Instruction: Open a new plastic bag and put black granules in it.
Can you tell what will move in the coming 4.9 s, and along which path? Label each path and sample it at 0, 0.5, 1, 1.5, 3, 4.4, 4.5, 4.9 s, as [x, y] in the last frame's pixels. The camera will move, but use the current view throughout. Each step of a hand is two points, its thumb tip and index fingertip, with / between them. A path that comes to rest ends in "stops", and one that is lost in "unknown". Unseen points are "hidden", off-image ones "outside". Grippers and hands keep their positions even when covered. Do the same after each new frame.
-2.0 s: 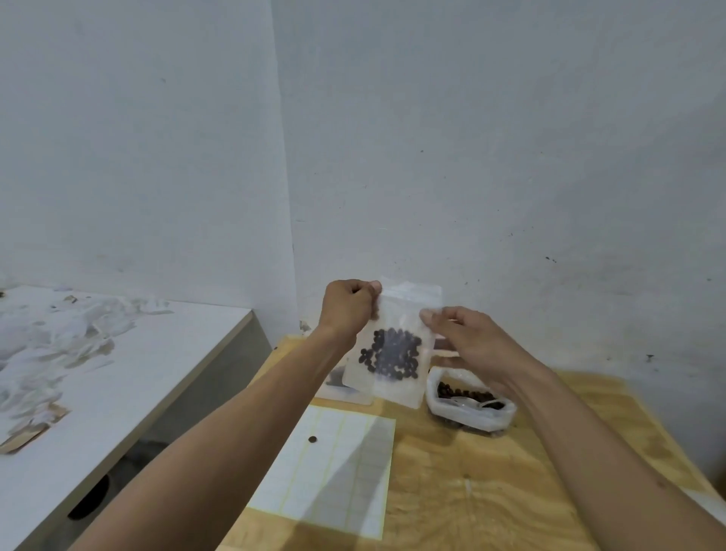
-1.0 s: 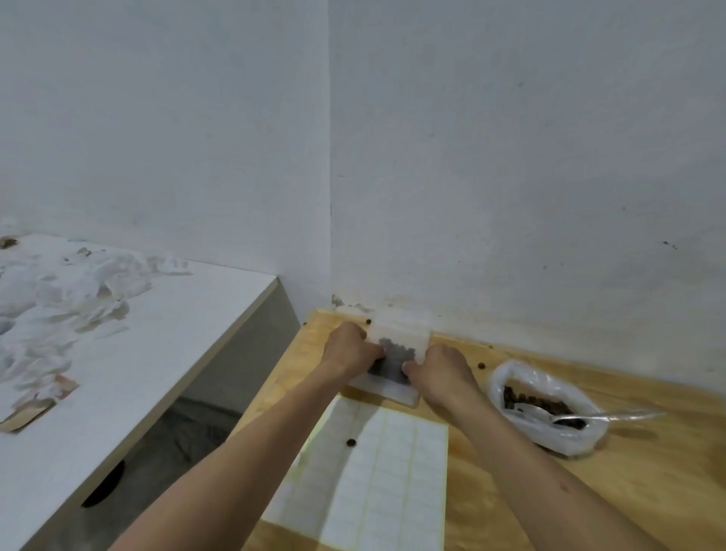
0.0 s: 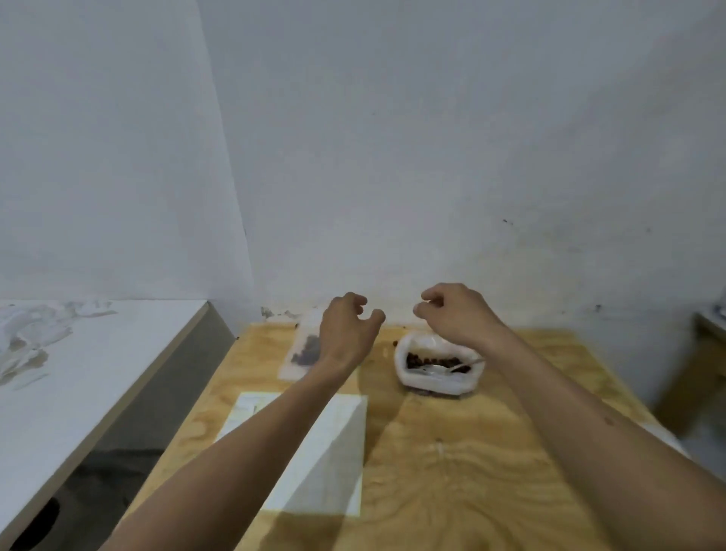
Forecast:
clear zip bag: [664, 437] [664, 437] [695, 496] [625, 363] [441, 315] [426, 303] [425, 302] [423, 312]
left hand: [378, 311]/[366, 302] [638, 451]/[575, 407] [653, 486]/[583, 401] [565, 326]/[563, 329] [416, 286]/[424, 297] [431, 334]/[420, 274] [428, 332]/[417, 271] [446, 339]/[418, 285]
right hand: [415, 304]/[420, 294] [653, 448]/[699, 471] [703, 467]/[700, 472] [649, 330]/[675, 327] [446, 289]/[468, 293] [438, 293]/[421, 282] [440, 292]/[434, 277] [417, 311]/[412, 301]

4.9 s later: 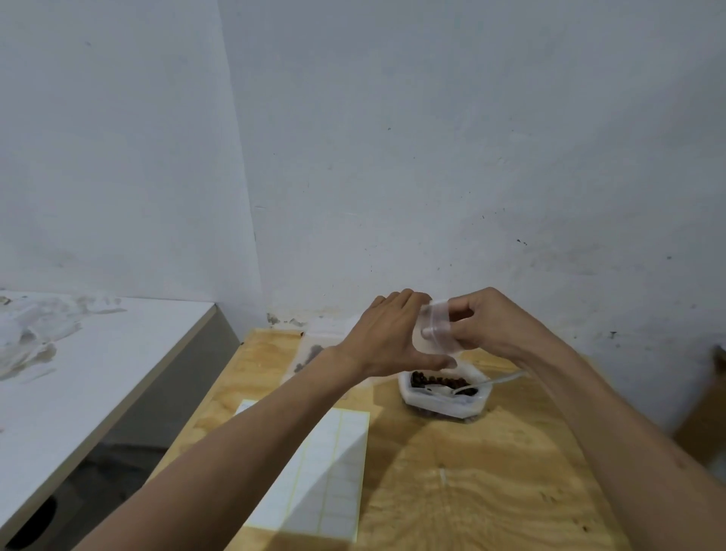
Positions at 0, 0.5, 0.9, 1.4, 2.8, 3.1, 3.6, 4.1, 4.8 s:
clear zip bag: [431, 333] [413, 364] [389, 393] [413, 385] [377, 392] [405, 386] [366, 385] [373, 387] [400, 389]
metal spoon: [476, 385] [476, 385] [476, 366] [500, 377] [487, 341] [481, 376] [479, 345] [458, 310] [486, 377]
left hand: [453, 361]/[427, 303] [441, 370]/[414, 332] [439, 377]/[418, 370] [462, 356]/[433, 364] [433, 359]/[400, 346] [450, 351]/[425, 355] [416, 352]/[383, 346] [425, 360]/[397, 351] [445, 360]/[424, 365]
right hand: [425, 332]/[420, 320] [498, 359]/[520, 397] [496, 342]/[495, 363] [530, 361]/[519, 388] [511, 308]/[519, 345] [504, 359]/[500, 388] [521, 332]/[510, 349] [489, 279]/[483, 309] [515, 359]/[515, 389]

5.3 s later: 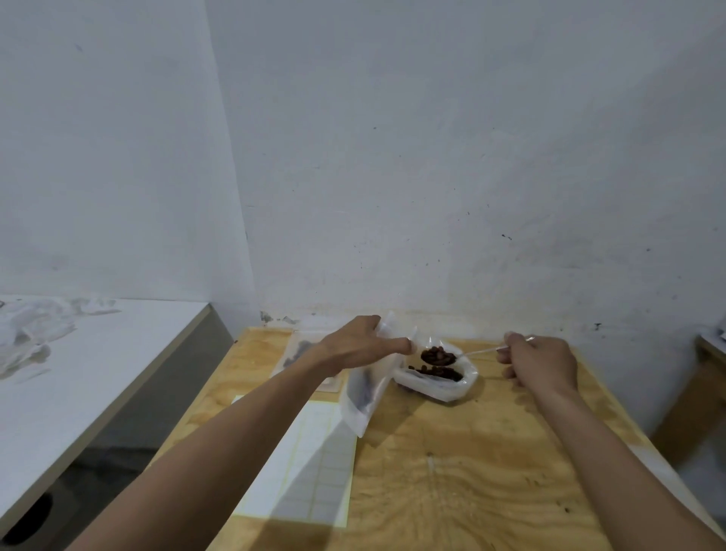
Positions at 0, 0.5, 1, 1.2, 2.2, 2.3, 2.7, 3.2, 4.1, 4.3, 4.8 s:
clear zip bag: [370, 381] [348, 371] [322, 361] [325, 358] [382, 355] [377, 356] [384, 373] [373, 377] [337, 350] [318, 341] [305, 350]
metal spoon: [476, 351] [447, 296] [417, 280] [446, 305] [476, 374] stops
left hand: [414, 344]/[389, 333] [395, 336]/[370, 334] [367, 322]/[347, 329] [366, 315]/[346, 320] [390, 282]/[384, 299] [379, 287]/[377, 299] [388, 302]/[381, 315] [377, 305]/[366, 324] [328, 330]/[310, 339] [311, 335]/[295, 331] [291, 340]/[286, 353]
right hand: [512, 337]/[500, 356] [483, 279]/[473, 297] [444, 256]/[439, 286] [473, 276]/[468, 306] [383, 386]/[386, 363] [381, 379]/[388, 355] [401, 321]/[406, 321] [386, 320]/[392, 333] [354, 345]/[354, 353] [335, 339]/[339, 350] [315, 345]/[334, 360]

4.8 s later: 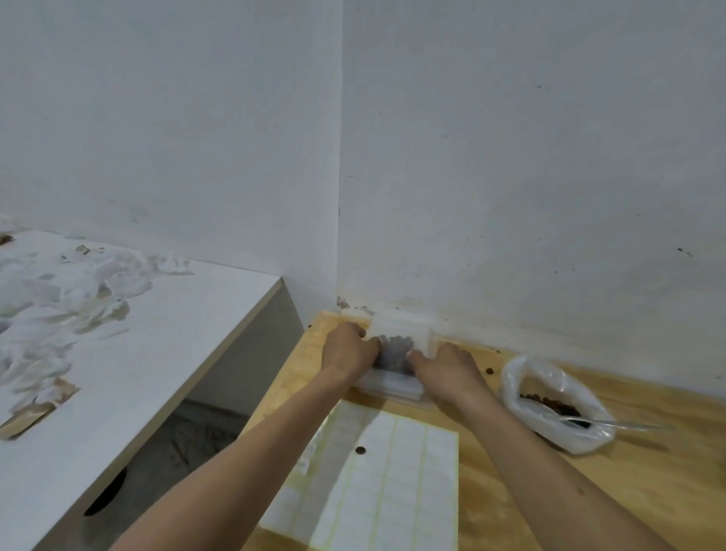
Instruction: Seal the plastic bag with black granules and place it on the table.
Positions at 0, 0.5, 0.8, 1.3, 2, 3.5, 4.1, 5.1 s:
left hand: [377, 338]/[370, 353] [380, 345]/[381, 347] [395, 333]/[381, 320] [665, 420]/[656, 410] outside [560, 330]/[562, 341] [579, 352]/[545, 306] [569, 393]/[540, 314]
right hand: [407, 350]/[426, 370] [415, 348]/[423, 368] [454, 337]/[465, 361] outside outside [562, 304]/[558, 335] [560, 332]/[586, 329] [562, 363]/[556, 358]

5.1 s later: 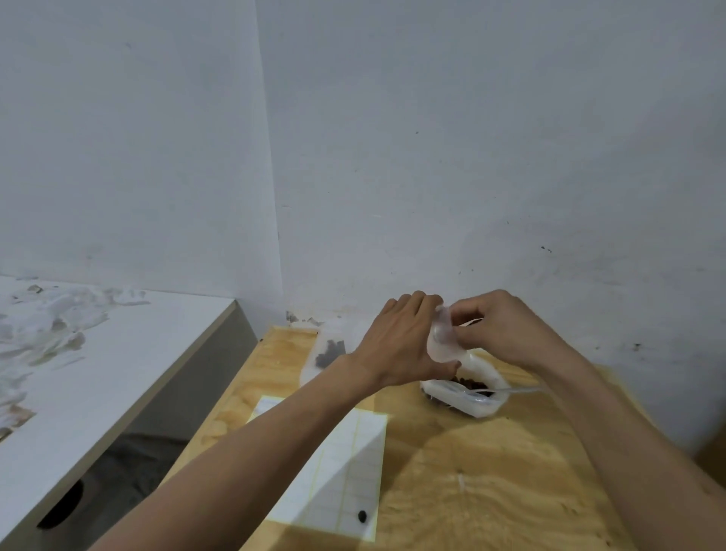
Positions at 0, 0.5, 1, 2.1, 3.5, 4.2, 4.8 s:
clear zip bag: [441, 339] [406, 386] [404, 398] [406, 405] [405, 397] stops
metal spoon: [497, 390] [502, 390] [501, 359] [524, 382] [509, 330] [502, 369] [509, 374]
left hand: [458, 363]/[436, 305] [466, 379]/[432, 358] [468, 374]/[442, 373] [460, 377]/[421, 375] [463, 366]/[421, 360] [459, 355]/[425, 360] [453, 359]/[415, 357]
right hand: [445, 338]/[438, 334] [520, 359]/[554, 405] [529, 336]/[529, 359] [568, 376]/[549, 393] [558, 319]/[545, 334] [533, 344]/[535, 372] [552, 373]/[535, 388]

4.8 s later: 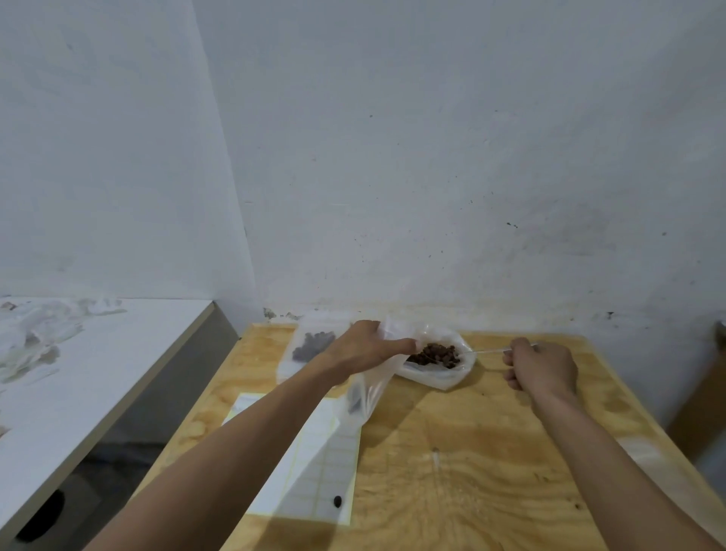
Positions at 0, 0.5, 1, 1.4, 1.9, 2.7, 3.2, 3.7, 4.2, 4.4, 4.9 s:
clear zip bag: [373, 379] [361, 379] [367, 382] [380, 381] [353, 366] [328, 359] [363, 345] [388, 334] [360, 343] [362, 352] [353, 359]
metal spoon: [482, 351] [450, 304] [469, 341] [475, 361] [461, 304] [432, 290] [471, 361] [490, 369] stops
left hand: [421, 340]/[385, 342] [414, 345]/[385, 337] [422, 341]/[385, 325] [436, 344]/[399, 341] [396, 326]/[364, 322] [369, 314]/[350, 321] [397, 294]/[374, 300] [409, 263]/[383, 290] [358, 283]/[360, 288] [363, 291]/[365, 298] [351, 297]/[352, 304]
right hand: [521, 347]/[506, 363] [493, 287]/[483, 306] [501, 309]/[504, 336] [506, 354]/[491, 376] [504, 292]/[494, 305] [475, 267]/[466, 294] [497, 352]/[492, 376] [386, 362]/[390, 334] [384, 305]/[398, 281] [379, 307]/[385, 302] [362, 306]/[364, 313]

